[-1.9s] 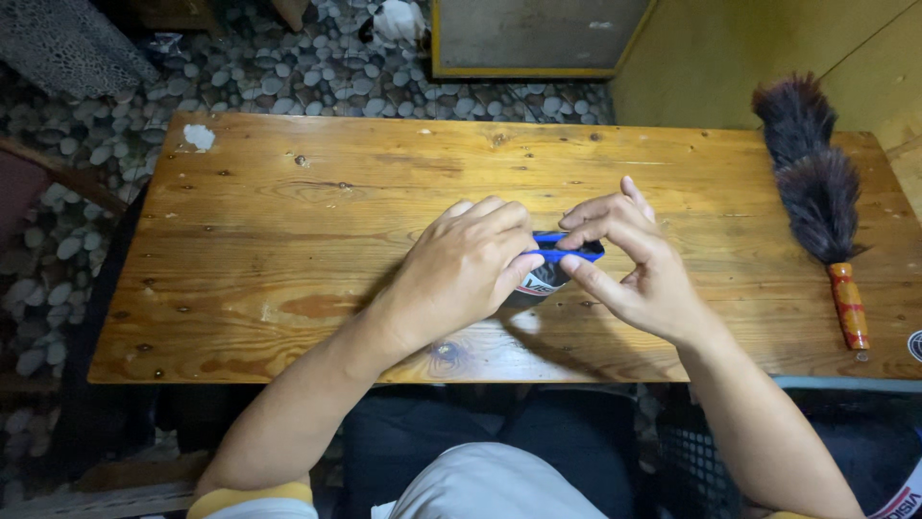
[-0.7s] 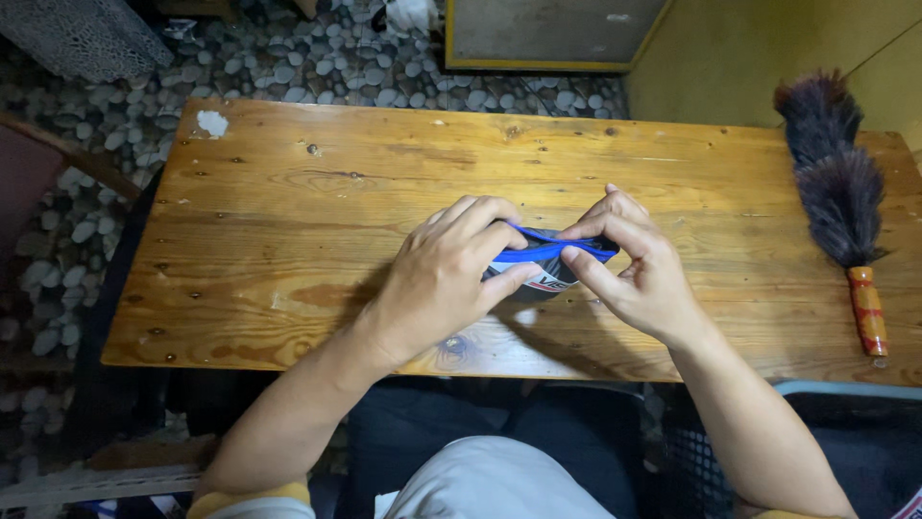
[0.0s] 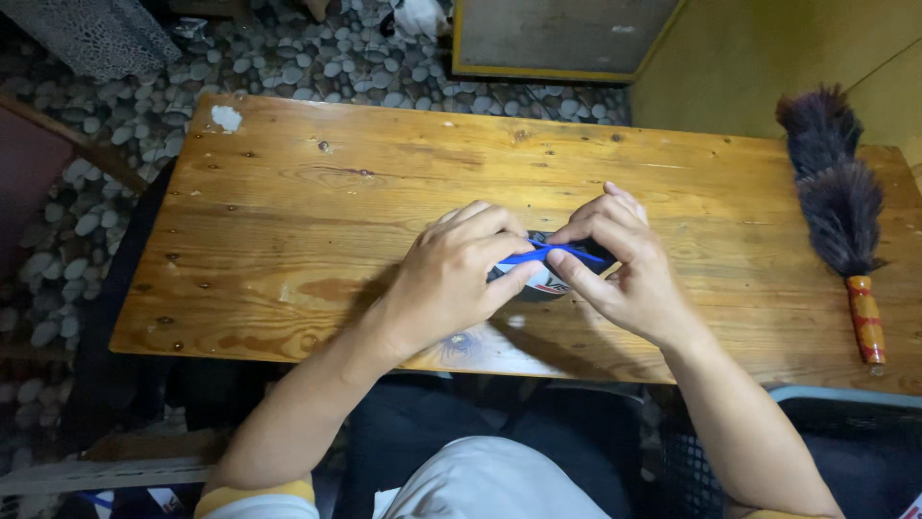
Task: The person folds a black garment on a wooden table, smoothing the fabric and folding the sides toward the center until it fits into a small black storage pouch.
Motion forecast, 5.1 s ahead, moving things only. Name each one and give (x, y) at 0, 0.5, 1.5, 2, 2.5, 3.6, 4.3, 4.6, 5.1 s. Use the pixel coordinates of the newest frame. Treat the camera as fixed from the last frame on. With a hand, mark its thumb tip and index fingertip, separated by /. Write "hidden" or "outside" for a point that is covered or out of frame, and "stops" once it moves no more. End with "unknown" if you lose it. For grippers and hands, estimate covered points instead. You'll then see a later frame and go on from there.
black storage pouch with blue zipper: (545, 267) (539, 266) (519, 270) (523, 270) (521, 272) (514, 267) (516, 269) (513, 271) (508, 264)
left hand: (537, 268)/(524, 259) (528, 259)/(536, 223) (514, 262)/(509, 244) (513, 272)/(500, 254) (510, 278)/(494, 257) (475, 239)/(497, 235) (498, 256)/(493, 247) (498, 257)/(495, 246) (457, 242)/(465, 240)
right hand: (550, 256)/(551, 243) (544, 260)/(543, 222) (530, 262)/(528, 245) (529, 267)/(527, 247) (527, 269)/(525, 253) (526, 265)/(532, 257) (526, 263)/(526, 240) (526, 263)/(525, 246) (525, 255)/(523, 239)

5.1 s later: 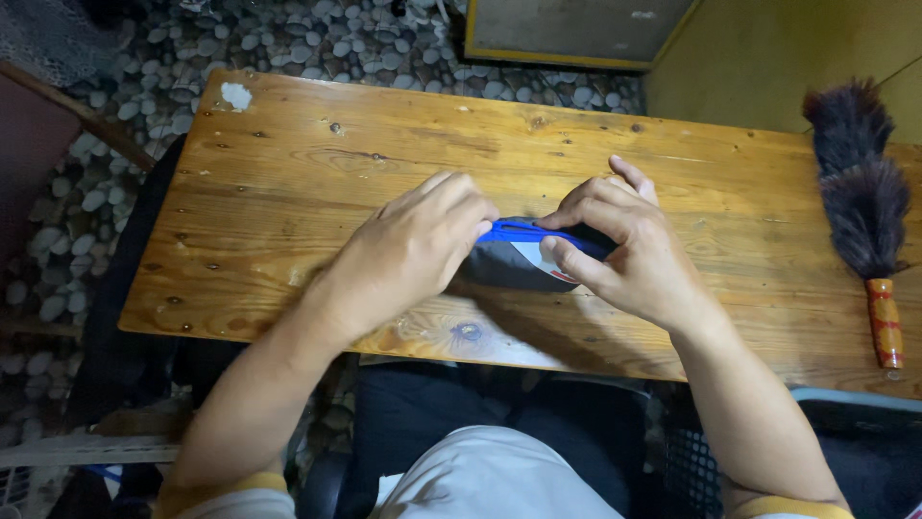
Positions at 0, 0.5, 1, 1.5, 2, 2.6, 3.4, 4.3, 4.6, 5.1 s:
black storage pouch with blue zipper: (527, 255) (528, 256) (531, 256) (533, 254) (530, 247) (509, 253) (569, 236) (579, 241) stops
left hand: (477, 231)/(484, 229) (472, 229)/(492, 230) (516, 271)/(504, 206) (529, 236)/(526, 226) (517, 246)/(494, 248) (526, 237)/(524, 214) (574, 244)/(584, 207) (575, 235)/(570, 222) (573, 239)/(586, 206) (582, 239)/(574, 229)
right hand: (545, 246)/(543, 230) (545, 248)/(545, 233) (546, 244)/(547, 231) (548, 241)/(546, 231) (467, 220)/(489, 213) (518, 193)/(538, 203) (599, 244)/(598, 207) (597, 235)/(608, 202) (601, 237)/(606, 220) (603, 236)/(606, 230)

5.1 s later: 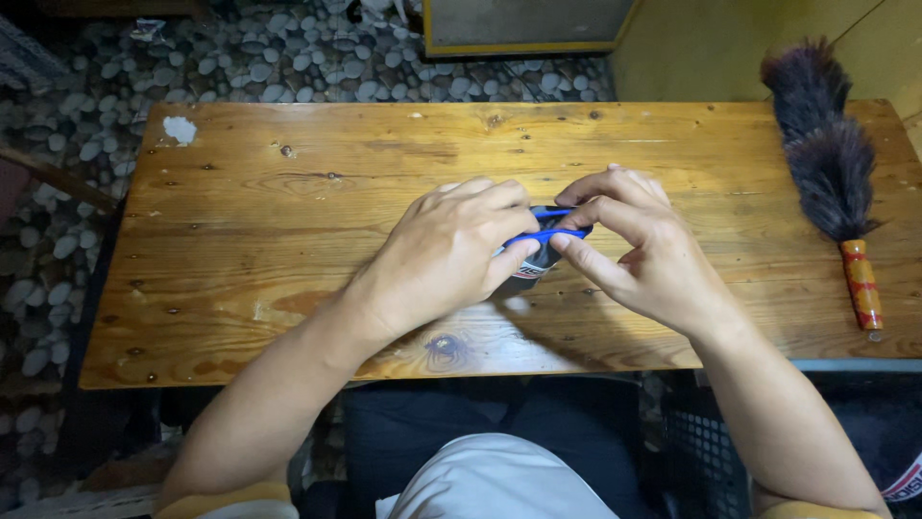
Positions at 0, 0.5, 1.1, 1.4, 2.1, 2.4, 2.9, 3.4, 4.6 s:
black storage pouch with blue zipper: (536, 252) (534, 256) (528, 256) (523, 258) (503, 257) (506, 255) (504, 253) (509, 260) (521, 254)
left hand: (536, 246)/(528, 236) (523, 248)/(526, 237) (528, 244)/(537, 202) (520, 250)/(524, 201) (456, 231)/(456, 233) (460, 225)/(465, 228) (458, 216)/(466, 214) (481, 212)/(497, 207) (506, 213)/(518, 211)
right hand: (557, 241)/(560, 234) (550, 236)/(550, 220) (541, 240)/(543, 206) (543, 237)/(545, 218) (542, 232)/(544, 217) (542, 231)/(544, 217) (543, 230)/(544, 217) (539, 235)/(541, 222) (541, 234)/(554, 220)

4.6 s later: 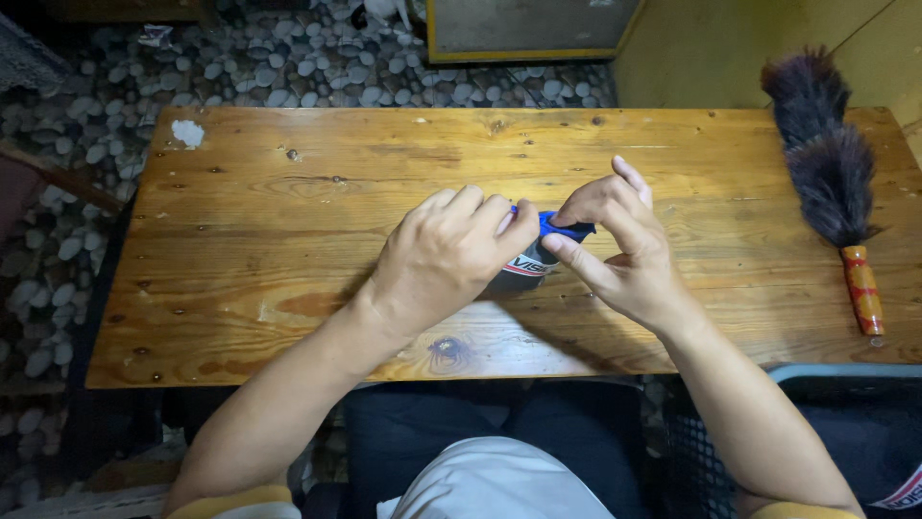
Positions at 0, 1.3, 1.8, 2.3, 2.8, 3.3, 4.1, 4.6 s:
black storage pouch with blue zipper: (524, 257) (535, 262) (535, 262) (544, 264) (544, 269) (563, 190) (537, 204) (550, 205)
left hand: (510, 216)/(522, 214) (524, 217)/(535, 221) (530, 207)/(546, 210) (548, 211)/(561, 212) (573, 218)/(587, 218) (541, 217)/(516, 131) (537, 221)/(510, 164) (514, 200)/(476, 191)
right hand: (544, 237)/(557, 224) (563, 254)/(558, 235) (561, 241)/(573, 224) (568, 246)/(581, 236) (571, 237)/(587, 197) (616, 183)/(620, 190) (546, 204)/(555, 162) (813, 228)/(869, 217)

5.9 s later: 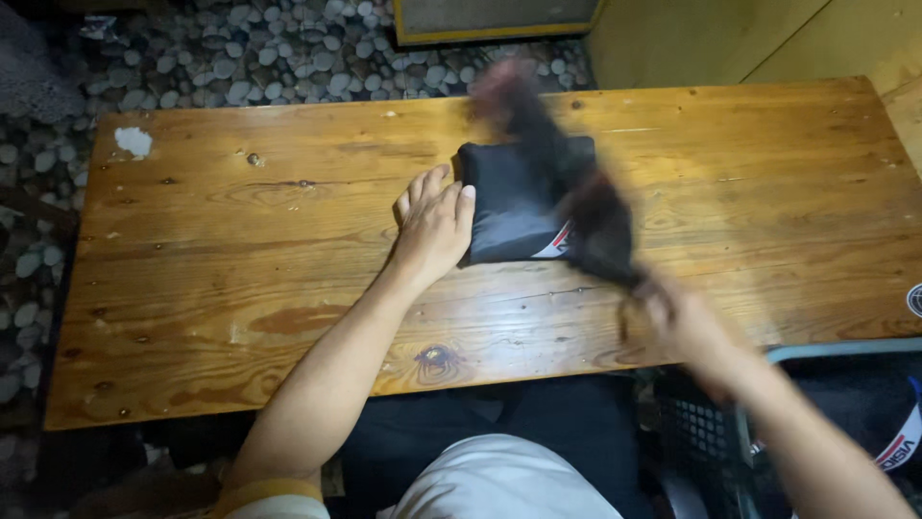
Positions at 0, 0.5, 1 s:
feather duster with wooden handle: (588, 209) (611, 120) (615, 134)
left hand: (473, 192)/(461, 188) (501, 208)/(468, 169) (476, 223)/(493, 173)
right hand: (645, 297)/(639, 270) (584, 191)/(612, 194) (631, 238)/(638, 202)

